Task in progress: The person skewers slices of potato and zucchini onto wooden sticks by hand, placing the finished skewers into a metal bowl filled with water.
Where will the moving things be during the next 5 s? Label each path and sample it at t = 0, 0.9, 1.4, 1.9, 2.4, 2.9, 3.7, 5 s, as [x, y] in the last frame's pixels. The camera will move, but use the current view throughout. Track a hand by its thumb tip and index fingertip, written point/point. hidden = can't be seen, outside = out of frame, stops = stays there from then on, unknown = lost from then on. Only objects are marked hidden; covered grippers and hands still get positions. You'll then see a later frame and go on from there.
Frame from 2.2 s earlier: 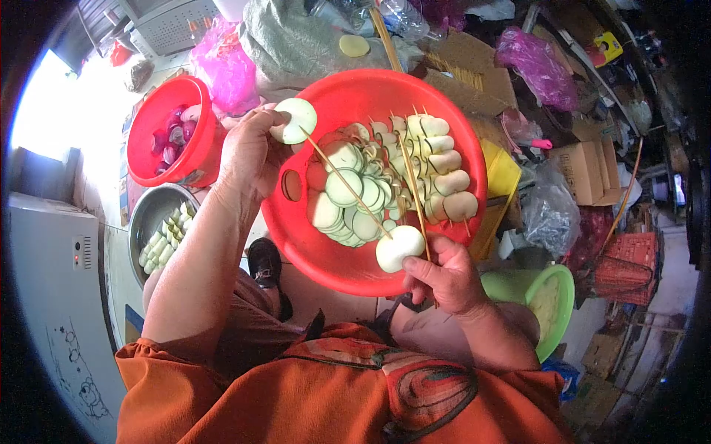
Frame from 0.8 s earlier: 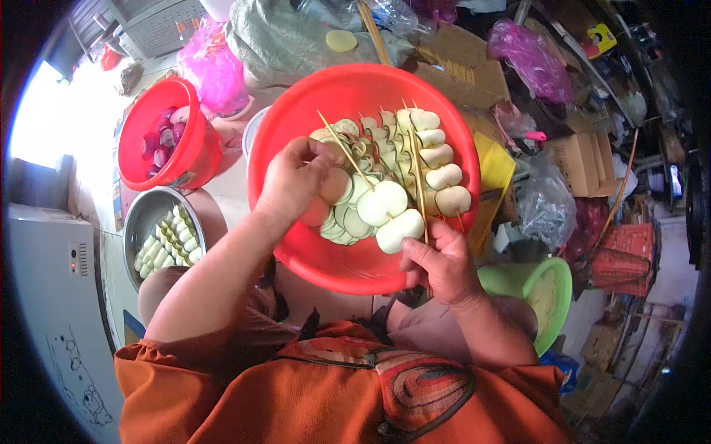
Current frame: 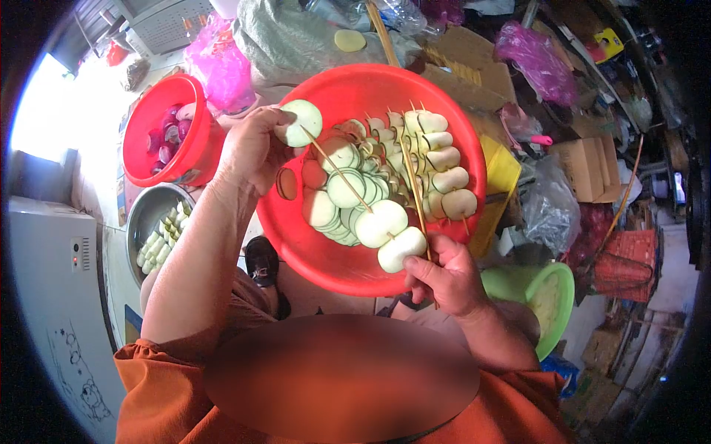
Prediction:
wooden skewer with zucchini slices: [374, 215] [376, 208] [383, 198] [389, 198] [372, 207] [372, 208] [375, 202] [384, 198]
spare wooden skewers: [416, 198] [414, 194] [424, 181] [429, 187] [411, 193] [410, 190] [411, 189] [426, 185]
zucchini slice: [381, 223] [383, 218] [390, 208] [395, 207] [384, 223] [385, 223] [385, 217] [395, 212]
zucchini slice: [298, 122] [330, 138] [370, 178] [377, 178] [362, 195] [362, 196] [366, 189] [375, 185]
zucchini slice: hidden hidden hidden hidden [301, 130] [305, 129] [346, 160] [356, 159]
left hand: [288, 113]/[293, 110] [313, 120]/[319, 124] [347, 153]/[347, 157] [332, 188]/[334, 180] [288, 114]/[292, 110] [290, 111]/[293, 110] [335, 140]/[340, 143] [336, 186]/[331, 173]
right hand: [409, 260]/[403, 251] [406, 253]/[402, 246] [413, 244]/[408, 236] [419, 243]/[414, 240] [411, 257]/[406, 253] [410, 256]/[407, 254] [408, 252]/[403, 248] [421, 249]/[414, 243]

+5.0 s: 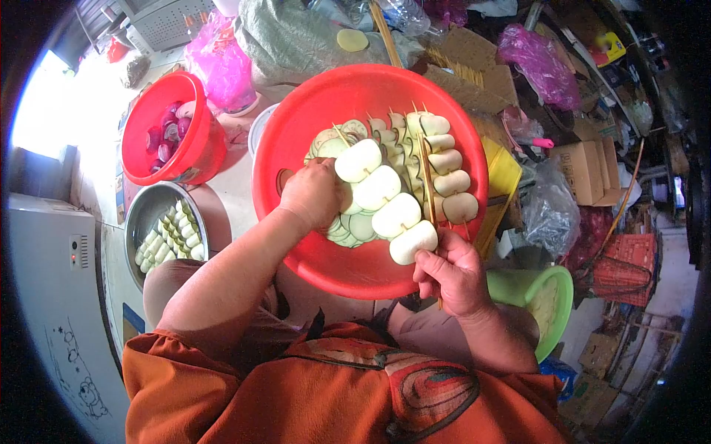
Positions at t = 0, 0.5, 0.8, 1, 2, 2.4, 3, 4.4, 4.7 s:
wooden skewer with zucchini slices: [386, 201] [387, 206] [379, 211] [376, 211] [379, 202] [372, 202] [373, 200] [371, 204] [372, 208]
spare wooden skewers: [429, 189] [430, 192] [418, 198] [416, 198] [420, 194] [416, 197] [418, 197] [406, 200] [404, 203]
zucchini slice: [397, 215] [397, 221] [391, 226] [388, 226] [393, 223] [391, 227] [393, 227] [388, 230] [388, 234]
zucchini slice: [377, 188] [377, 193] [369, 199] [366, 198] [373, 196] [369, 199] [372, 198] [370, 202] [371, 205]
zucchini slice: [358, 161] [356, 165] [347, 171] [343, 171] [352, 167] [346, 169] [353, 170] [354, 177] [355, 181]
zucchini slice: hidden [327, 145] [320, 129] [310, 127] [334, 137] [324, 138] [338, 148] [345, 159] [347, 162]
left hand: [337, 187]/[332, 174] [318, 139]/[315, 141] [306, 123]/[311, 118] [302, 119]/[307, 110] [317, 121]/[325, 120] [309, 117]/[313, 115] [327, 128]/[331, 133] [339, 142]/[345, 146] [340, 147]/[346, 151]
right hand: [422, 253]/[416, 246] [424, 258]/[419, 252] [418, 262]/[412, 255] [416, 261]/[412, 256] [420, 258]/[412, 250] [416, 261]/[411, 253] [416, 262]/[409, 253] [410, 268]/[405, 257] [410, 271]/[404, 260]

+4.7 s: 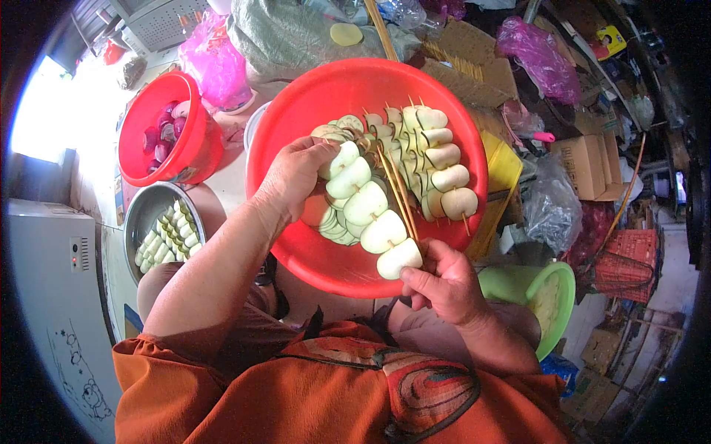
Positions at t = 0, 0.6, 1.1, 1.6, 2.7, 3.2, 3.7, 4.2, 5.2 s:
wooden skewer with zucchini slices: [367, 205] [366, 215] [364, 218] [367, 210] [378, 193] [387, 184] [450, 153] stops
spare wooden skewers: [400, 200] [392, 213] [385, 225] [393, 217] [430, 192] [442, 190] [493, 177] [483, 215] [394, 201]
zucchini slice: [383, 232] [381, 239] [376, 244] [380, 237] [395, 221] [405, 214] [461, 177] stops
zucchini slice: [366, 203] [365, 212] [363, 217] [366, 208] [377, 190] [386, 183] [450, 153] stops
zucchini slice: [349, 178] [351, 188] [349, 192] [351, 182] [364, 164] [370, 157] [443, 131] stops
zucchini slice: [341, 159] [345, 168] [348, 173] [345, 159] [349, 142] [356, 133] [434, 114] stops
left hand: [334, 144]/[340, 147] [338, 152]/[343, 154] [341, 158]/[347, 159] [339, 144]/[343, 149] [353, 151]/[354, 142] [349, 146]/[344, 132] [338, 163]/[336, 151] [335, 189]/[337, 177] [351, 180]/[342, 176]
right hand: [406, 271]/[400, 259] [399, 282]/[397, 269] [393, 285]/[394, 273] [397, 279]/[393, 265] [418, 259]/[416, 257] [430, 251]/[424, 246] [478, 210]/[477, 208] [459, 227]/[457, 220] [410, 251]/[403, 245]

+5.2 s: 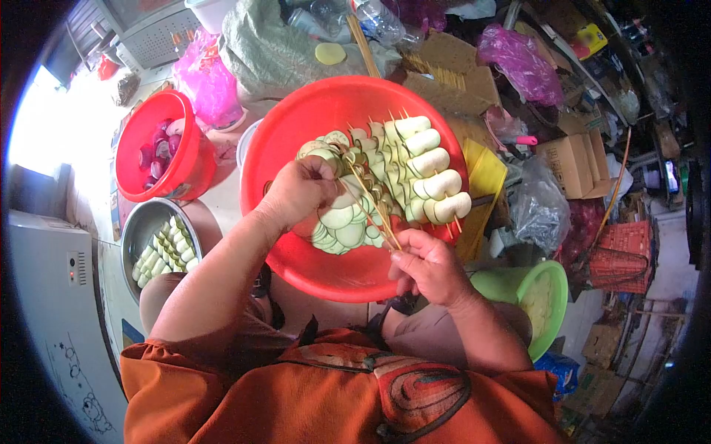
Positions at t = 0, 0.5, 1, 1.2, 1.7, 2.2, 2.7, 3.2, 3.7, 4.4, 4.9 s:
spare wooden skewers: [378, 209] [397, 216] [399, 218] [399, 218] [395, 218] [393, 219] [385, 217] [379, 218] [385, 216] [391, 219] [389, 222]
wooden skewer: [372, 222] [371, 218] [372, 222] [372, 223] [373, 228] [371, 228] [367, 231] [366, 237] [369, 236] [376, 239] [375, 245]
zucchini slice: [344, 192] [331, 173] [337, 173] [343, 180] [344, 184] [340, 184] [338, 188] [343, 198] [346, 194] [356, 200] [356, 207]
left hand: [337, 191]/[329, 188] [321, 162]/[320, 155] [329, 165]/[328, 156] [337, 172]/[336, 161] [337, 174]/[338, 166] [331, 172]/[331, 165] [330, 175]/[331, 169] [337, 184]/[339, 178] [339, 178]/[339, 172] [348, 186]/[353, 182] [353, 186]/[354, 181]

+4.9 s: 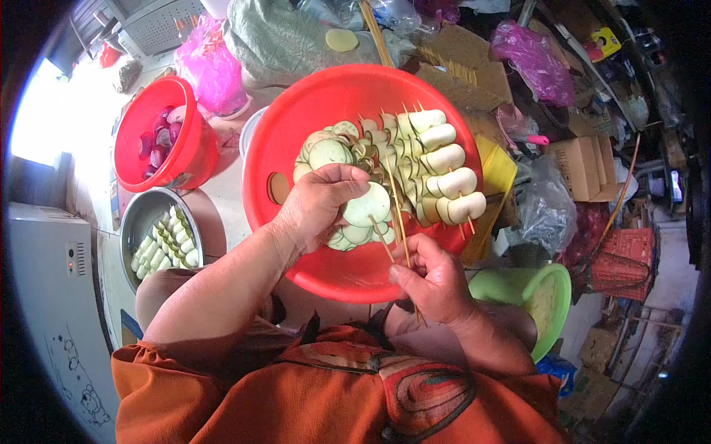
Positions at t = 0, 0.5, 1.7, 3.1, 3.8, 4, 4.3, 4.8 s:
spare wooden skewers: [401, 222] [395, 224] [368, 236] [388, 218] [397, 223] [391, 221] [410, 214] [424, 201]
wooden skewer: [386, 245] [380, 252] [376, 268] [372, 264] [373, 250] [360, 237] [354, 213] [374, 202]
zucchini slice: [367, 204] [365, 207] [365, 210] [359, 201] [337, 179] [322, 167] [350, 198] [394, 234]
left hand: [364, 182]/[366, 177] [363, 187]/[363, 183] [367, 189]/[366, 187] [359, 179]/[362, 178] [332, 149]/[339, 151] [313, 140]/[320, 142] [343, 169]/[347, 176] [338, 173]/[345, 186]
right hand: [395, 269]/[399, 258] [390, 276]/[394, 263] [390, 284]/[393, 270] [399, 272]/[398, 261] [388, 277]/[389, 268] [383, 281]/[383, 273] [383, 274]/[384, 256] [403, 258]/[396, 239]

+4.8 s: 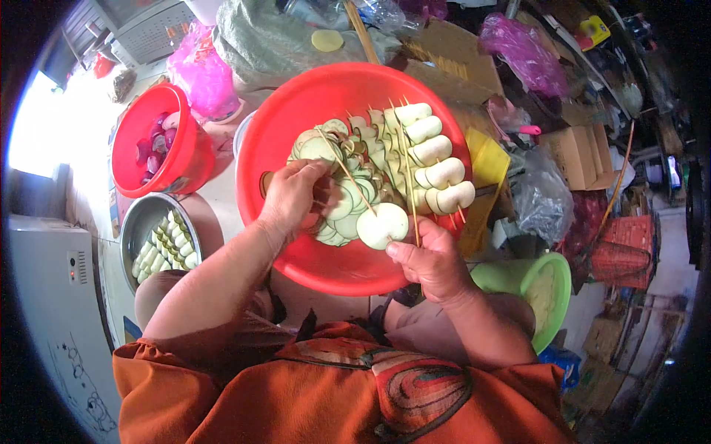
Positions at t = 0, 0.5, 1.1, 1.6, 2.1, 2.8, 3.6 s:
spare wooden skewers: [411, 191] [414, 198] [404, 205] [410, 202] [416, 198] [412, 199] [406, 202]
wooden skewer: [361, 194] [365, 201] [347, 207] [357, 202] [367, 197] [361, 200] [351, 203]
zucchini slice: [382, 225] [385, 234] [377, 245] [384, 240] [390, 235] [389, 242] [382, 245]
zucchini slice: hidden [329, 177] [286, 128] [305, 146] [373, 206] [370, 214] [362, 218]
left hand: [327, 169]/[334, 181] [324, 171]/[323, 170] [274, 119]/[280, 117] [290, 126]/[296, 128] [340, 163]/[341, 165] [304, 128]/[302, 131] [294, 118]/[301, 118]
right hand: [392, 248]/[385, 230] [396, 254]/[388, 233] [389, 265]/[382, 242] unknown

